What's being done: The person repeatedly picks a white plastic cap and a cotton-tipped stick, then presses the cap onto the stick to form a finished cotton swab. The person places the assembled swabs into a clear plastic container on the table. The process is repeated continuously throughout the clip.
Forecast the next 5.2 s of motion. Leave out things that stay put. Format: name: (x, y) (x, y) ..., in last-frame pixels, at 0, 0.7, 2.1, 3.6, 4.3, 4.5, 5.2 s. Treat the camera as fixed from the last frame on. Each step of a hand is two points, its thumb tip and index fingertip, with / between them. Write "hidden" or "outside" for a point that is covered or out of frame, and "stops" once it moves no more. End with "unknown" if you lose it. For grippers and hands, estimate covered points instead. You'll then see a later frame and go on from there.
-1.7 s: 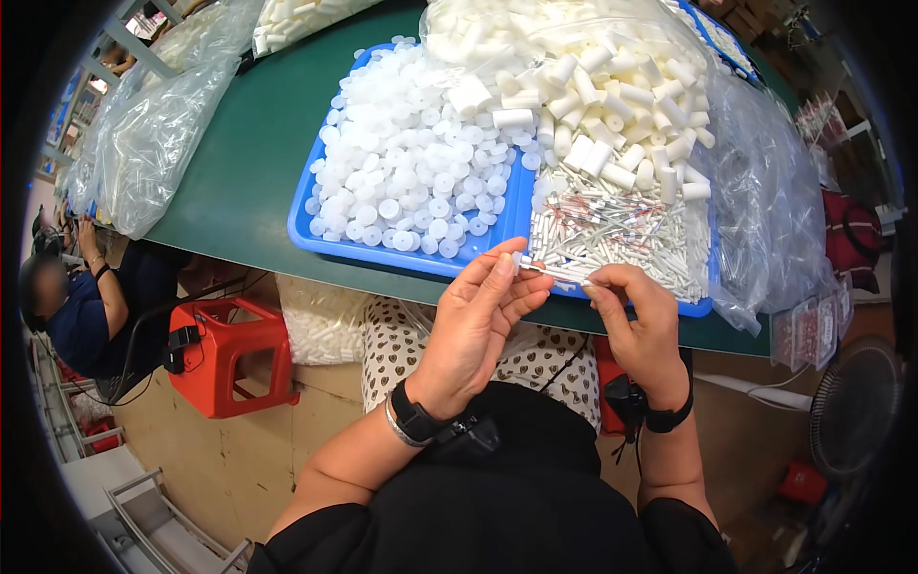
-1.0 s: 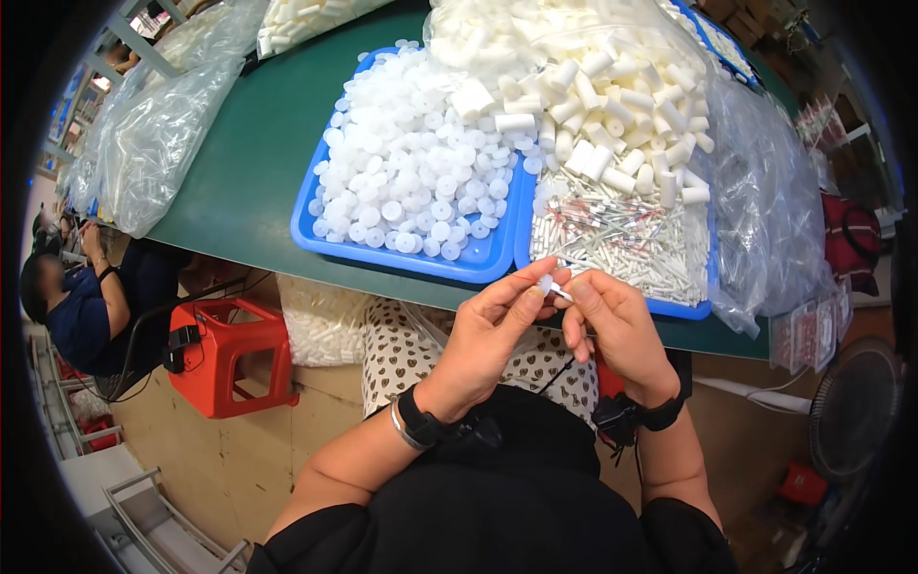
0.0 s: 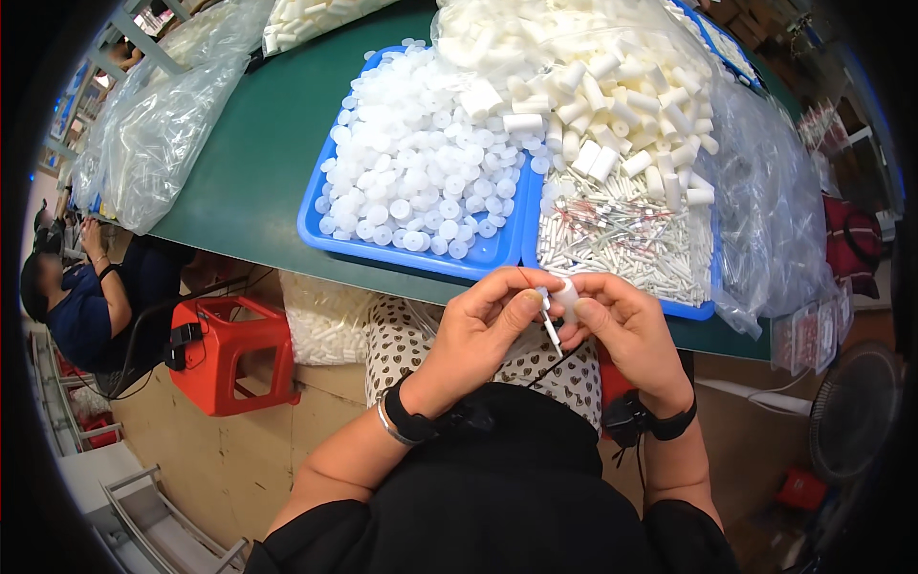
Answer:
translucent white round cap: (542, 297) (549, 307) (523, 305) hidden hidden hidden (524, 311)
thin white-sleeved stick: (551, 331) (560, 343) (578, 315) hidden hidden hidden hidden
white foam cylinder: (565, 294) (551, 336) (560, 310) (550, 339) (551, 321) (553, 329) (540, 325)
left hand: (535, 293)/(553, 284) (540, 303)/(557, 301) (549, 298)/(559, 297) (546, 318)/(576, 284) (530, 283)/(574, 271) (530, 297)/(579, 282) (503, 299)/(550, 280)
right hand: (578, 304)/(563, 289) (563, 336)/(560, 320) (579, 339)/(588, 309) (542, 343)/(547, 320) (536, 331)/(551, 305) (542, 336)/(553, 311) (529, 326)/(529, 316)

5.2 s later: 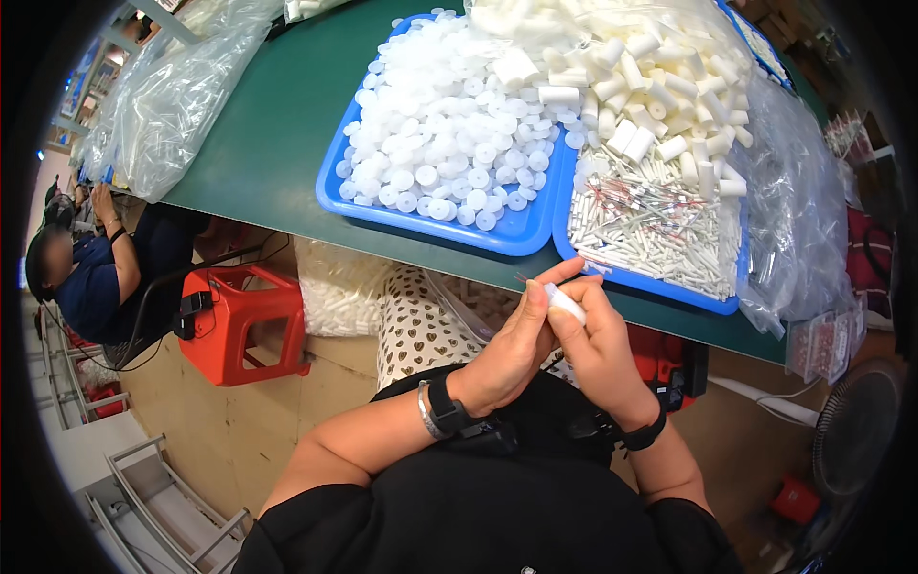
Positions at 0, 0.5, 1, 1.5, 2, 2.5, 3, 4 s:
white foam cylinder: (568, 306) (544, 314) hidden hidden hidden hidden hidden hidden
translucent white round cap: hidden hidden hidden hidden hidden hidden (561, 239) (578, 266)
thin white-sleeved stick: hidden hidden hidden hidden (653, 221) (629, 257) (601, 264) (595, 284)
left hand: (531, 276)/(579, 260) (526, 290)/(568, 285) (469, 289)/(479, 290) (523, 208)/(534, 181) (525, 200)/(527, 184) (520, 208)/(525, 188) (563, 243)/(566, 220) (566, 260)/(582, 255)
right hand: (556, 306)/(555, 296) (543, 315)/(531, 325) (524, 331)/(535, 304) (652, 218)/(656, 217) (660, 238)/(668, 232) (636, 265)/(645, 257) (621, 277)/(629, 271) (608, 296)/(617, 296)

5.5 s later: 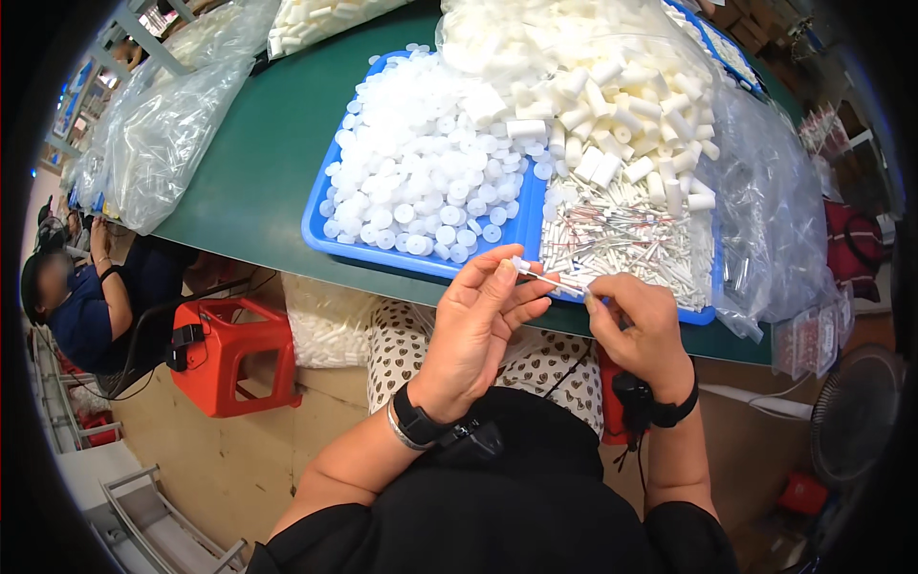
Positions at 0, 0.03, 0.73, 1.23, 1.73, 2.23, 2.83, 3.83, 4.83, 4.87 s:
translucent white round cap: (519, 265) (521, 266) (555, 281) (552, 293) (537, 271) (559, 312) hidden (524, 306) stops
thin white-sleeved stick: (552, 281) (554, 282) (569, 289) (574, 314) (565, 297) (573, 345) (549, 350) (571, 338) (583, 321) (584, 323)
white foam cylinder: hidden hidden hidden hidden (610, 244) (581, 329) (568, 323) (551, 323) (560, 314) (561, 315)
left hand: (506, 266)/(520, 251) (507, 265)/(520, 250) (543, 283)/(556, 259) (539, 289)/(557, 272) (525, 264)/(548, 252) (557, 315)/(568, 305) (555, 319)/(562, 314) (544, 307)/(550, 304) (545, 291)/(555, 296) (548, 293)/(557, 297)
right hand: (597, 298)/(597, 292) (597, 300)/(599, 295) (583, 295)/(579, 300) (648, 193)/(662, 194) (619, 259)/(619, 239) (589, 320)/(568, 314) (566, 332)/(560, 327) (720, 252)/(721, 245) (595, 337)/(605, 311) (590, 337)/(600, 311)

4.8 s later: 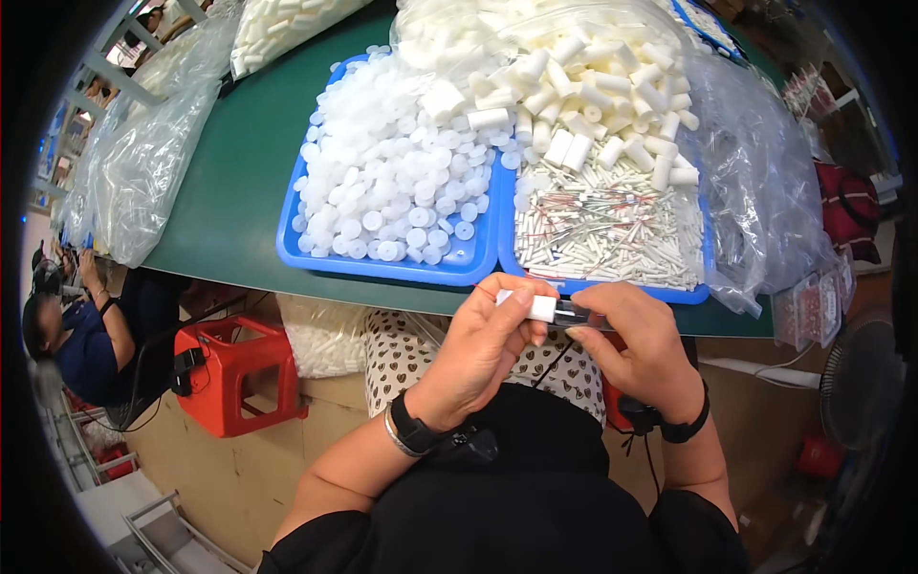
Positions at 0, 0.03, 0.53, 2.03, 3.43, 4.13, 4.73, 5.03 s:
white foam cylinder: (539, 307) (541, 309) (540, 329) (531, 310) hidden hidden hidden hidden
left hand: (520, 285)/(533, 289) (524, 287)/(535, 290) (560, 349)/(569, 296) (496, 283)/(546, 260) (431, 270)/(435, 259) (472, 236)/(473, 227) (488, 282)/(514, 280) (488, 286)/(509, 282)
right hand: (579, 328)/(586, 300) (574, 328)/(581, 301) (546, 338)/(542, 320) (522, 318)/(529, 296) (506, 358)/(511, 335) (636, 247)/(636, 242) (561, 317)/(567, 314) (565, 317)/(573, 319)

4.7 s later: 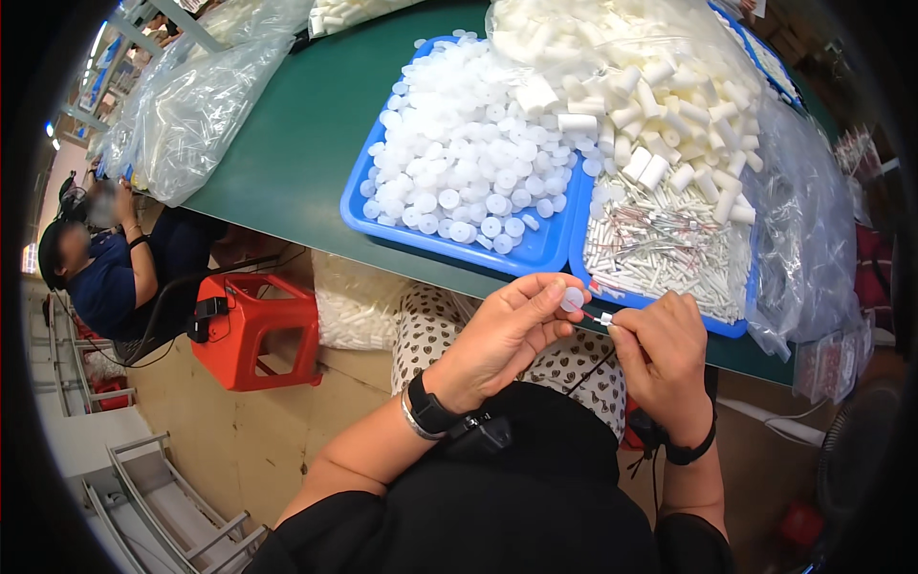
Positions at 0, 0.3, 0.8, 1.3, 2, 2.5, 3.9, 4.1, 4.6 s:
translucent white round cap: (571, 298) (569, 301) (582, 307) (592, 315) (578, 297) (568, 271) (588, 297) (583, 289) (596, 291)
thin white-sleeved stick: (602, 319) (604, 318) (606, 324) (597, 319) (600, 317) (601, 287) (602, 329) (598, 321) (610, 327)
left hand: (555, 282)/(577, 285) (554, 286)/(573, 286) (572, 305)/(584, 293) (577, 309)/(602, 312) (564, 287)/(584, 286) (552, 264)/(573, 253) (573, 285)/(601, 282) (566, 278)/(593, 275) (583, 284)/(609, 276)
right hand: (616, 328)/(623, 326) (620, 329)/(628, 332) (622, 334)/(626, 335) (609, 331)/(607, 328) (657, 277)/(663, 278) (637, 302)/(640, 295) (670, 189)/(662, 179) (678, 189)/(678, 181) (625, 291)/(642, 281)

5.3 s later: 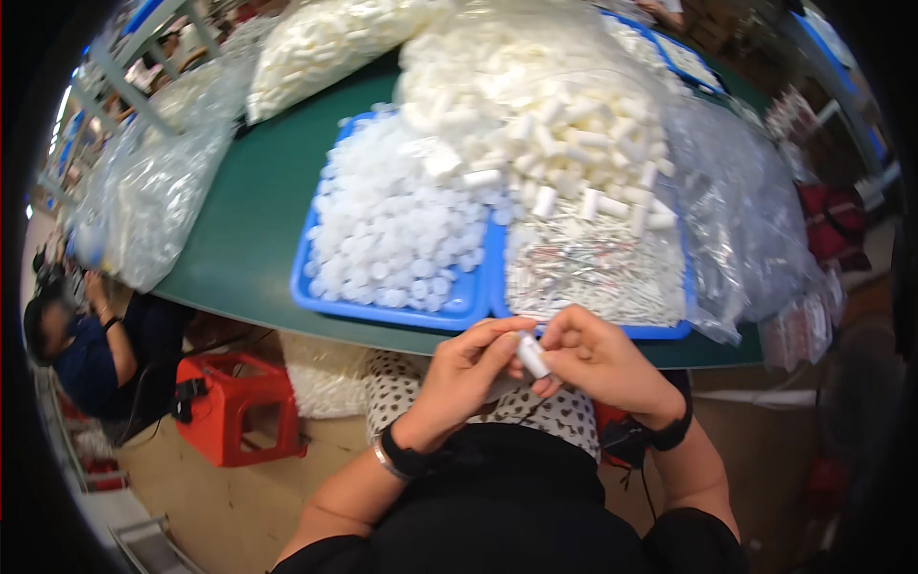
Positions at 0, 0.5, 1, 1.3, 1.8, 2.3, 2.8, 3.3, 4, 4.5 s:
translucent white round cap: (525, 339) (497, 341) (492, 342) (488, 340) hidden hidden hidden hidden hidden (495, 347)
thin white-sleeved stick: (543, 364) (546, 369) (546, 357) (541, 344) hidden hidden hidden hidden hidden hidden
white foam cylinder: (534, 359) (524, 355) (522, 351) (520, 343) (531, 369) (534, 358) (518, 353) (514, 360) stops
clear plastic tube: hidden hidden (664, 266) (551, 352) hidden hidden hidden hidden hidden hidden
left hand: (514, 338)/(531, 324) (514, 343)/(516, 332) (510, 331)/(531, 340) (507, 328)/(525, 331) (551, 383)/(553, 337) (508, 339)/(547, 315) (500, 327)/(538, 311) (493, 329)/(530, 321) (482, 332)/(520, 314) (470, 336)/(518, 316)
right hand: (545, 355)/(547, 348) (704, 267)/(704, 262) (662, 286)/(670, 268) (552, 368)/(556, 342) (540, 375)/(532, 357) (527, 367)/(533, 345) (509, 360)/(518, 340) (510, 363)/(510, 344) (503, 366)/(507, 343) (500, 363)/(500, 350)

